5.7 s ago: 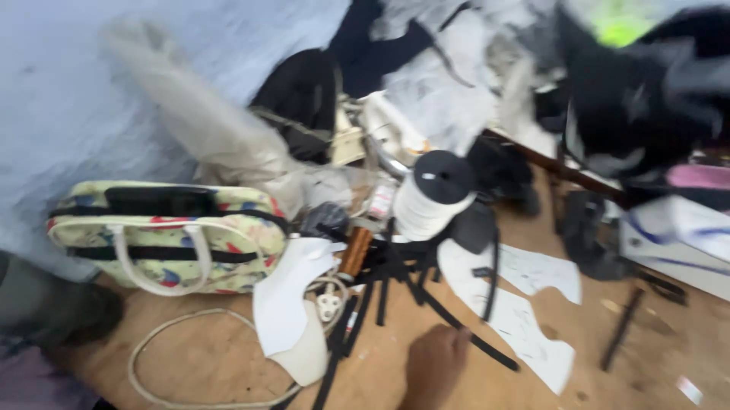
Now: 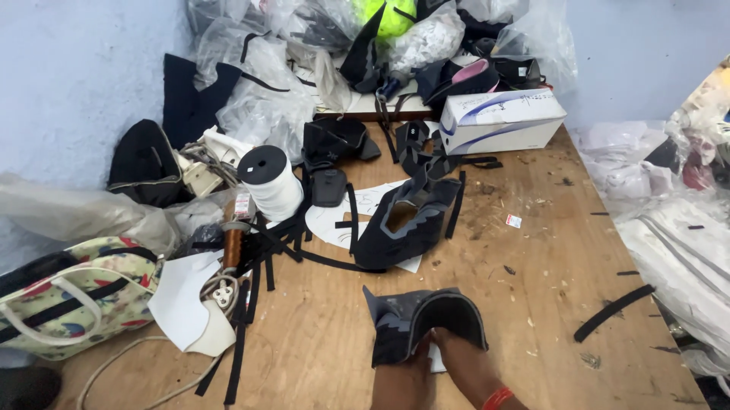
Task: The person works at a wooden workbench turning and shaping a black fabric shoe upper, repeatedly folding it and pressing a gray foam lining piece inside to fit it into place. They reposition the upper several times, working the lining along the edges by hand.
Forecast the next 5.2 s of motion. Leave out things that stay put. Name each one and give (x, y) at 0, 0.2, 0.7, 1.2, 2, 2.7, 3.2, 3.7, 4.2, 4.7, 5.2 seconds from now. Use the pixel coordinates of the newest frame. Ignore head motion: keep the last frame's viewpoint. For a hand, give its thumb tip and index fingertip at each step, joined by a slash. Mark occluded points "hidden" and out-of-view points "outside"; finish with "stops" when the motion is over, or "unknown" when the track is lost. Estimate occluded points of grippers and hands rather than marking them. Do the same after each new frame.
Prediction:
black and gray shoe upper: (422, 319) (423, 318) (428, 293) (422, 297) (414, 306) (412, 297) (399, 312) (398, 311) (420, 342) (424, 322) (424, 338)
right hand: (436, 338)/(435, 339) (427, 338)/(427, 348) (430, 317)/(433, 316) (421, 328)/(414, 336) (425, 316)/(411, 308) (430, 358)/(417, 326) (420, 350)/(410, 332) (417, 352)/(404, 323) (431, 355)/(414, 323) (430, 337)/(422, 329) (406, 341)/(398, 331)

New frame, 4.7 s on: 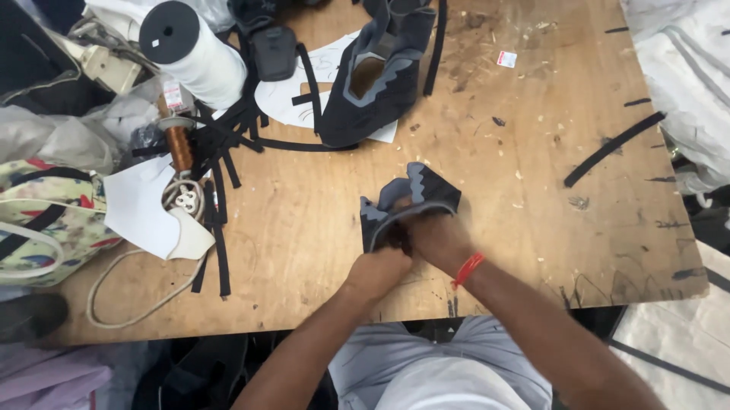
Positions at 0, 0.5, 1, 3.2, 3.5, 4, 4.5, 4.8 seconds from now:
black and gray shoe upper: (408, 203) (409, 219) (348, 219) (375, 204) (373, 203) (369, 201) (368, 207) (381, 236)
left hand: (395, 262)/(400, 242) (431, 270)/(431, 257) (358, 233)/(357, 206) unknown
right hand: (415, 218)/(406, 210) (391, 225)/(382, 215) (378, 225)/(383, 223) (388, 234)/(386, 221) unknown

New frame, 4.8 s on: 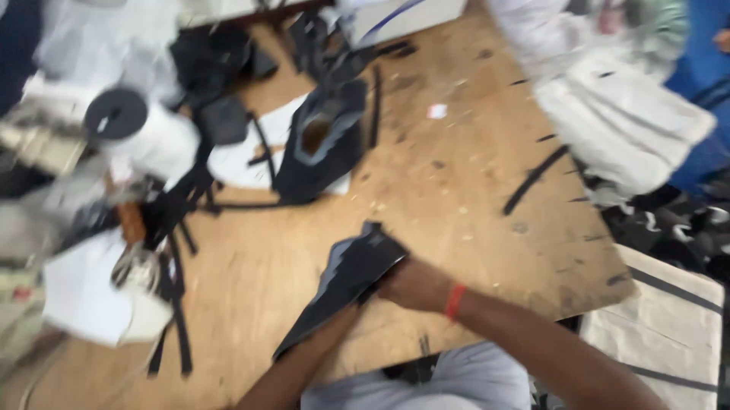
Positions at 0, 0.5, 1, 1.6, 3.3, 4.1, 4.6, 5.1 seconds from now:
black and gray shoe upper: (348, 279) (345, 275) (351, 279) (330, 271) (347, 268) (357, 251) (357, 254) (372, 261)
left hand: (392, 317)/(397, 288) (344, 296)/(343, 275) (364, 308)/(358, 280) (361, 316)/(356, 283) unknown
right hand: (381, 297)/(372, 284) (364, 327)/(362, 285) (377, 295)/(372, 281) (383, 291)/(370, 278) (446, 304)/(441, 293) (344, 301)/(338, 288) (351, 265)/(336, 252) (385, 274)/(376, 266)

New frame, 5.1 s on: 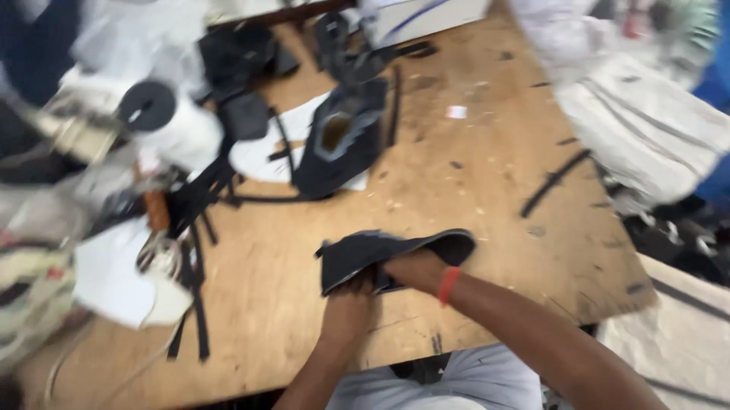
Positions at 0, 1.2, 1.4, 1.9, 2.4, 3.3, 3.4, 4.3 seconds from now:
black and gray shoe upper: (340, 137) (340, 137) (340, 137) (340, 137) (340, 137) (351, 133) (353, 123) (394, 331)
left hand: (364, 294)/(363, 273) (395, 336)/(378, 290) (392, 353)/(385, 304) (406, 340)/(385, 286) (408, 296)/(427, 260) (359, 151)/(348, 139) (362, 147)/(348, 139) (333, 273)/(325, 221)
right hand: (395, 266)/(387, 258) (373, 275)/(361, 262) (387, 279)/(378, 261) (378, 266)/(368, 249) (381, 307)/(368, 283) (437, 300)/(433, 302) unknown

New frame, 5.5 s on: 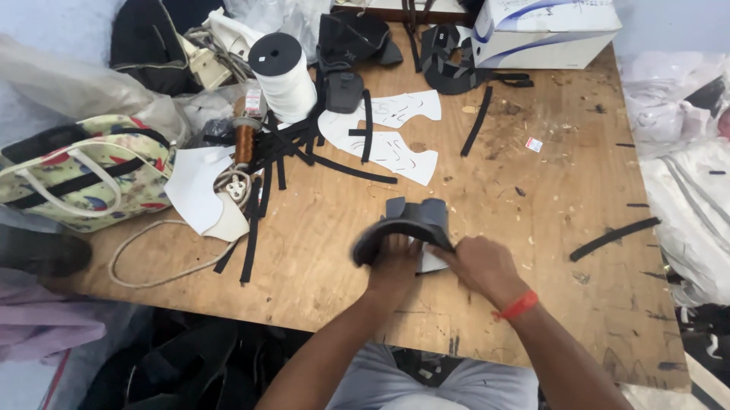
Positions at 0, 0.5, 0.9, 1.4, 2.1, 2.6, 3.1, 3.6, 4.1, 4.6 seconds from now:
black and gray shoe upper: (405, 231) (431, 224) (442, 222) (453, 228) (442, 224) (448, 200) (446, 204) (449, 232) (433, 243) (436, 237)
left hand: (412, 258)/(418, 236) (413, 267)/(415, 258) (419, 250)/(424, 239) (421, 264)/(427, 246) (453, 256)/(449, 233) (442, 258)/(431, 228) (437, 261)/(431, 236) (444, 256)/(445, 231) (445, 252)/(456, 228) (439, 251)/(449, 234)
right hand: (441, 257)/(452, 261) (444, 235)/(440, 233) (448, 247)/(445, 231) (453, 250)/(454, 241) (441, 245)/(439, 244) (432, 216)/(432, 207) (425, 228)/(425, 221) (442, 251)/(433, 235) (437, 254)/(429, 231) (435, 264)/(432, 244)

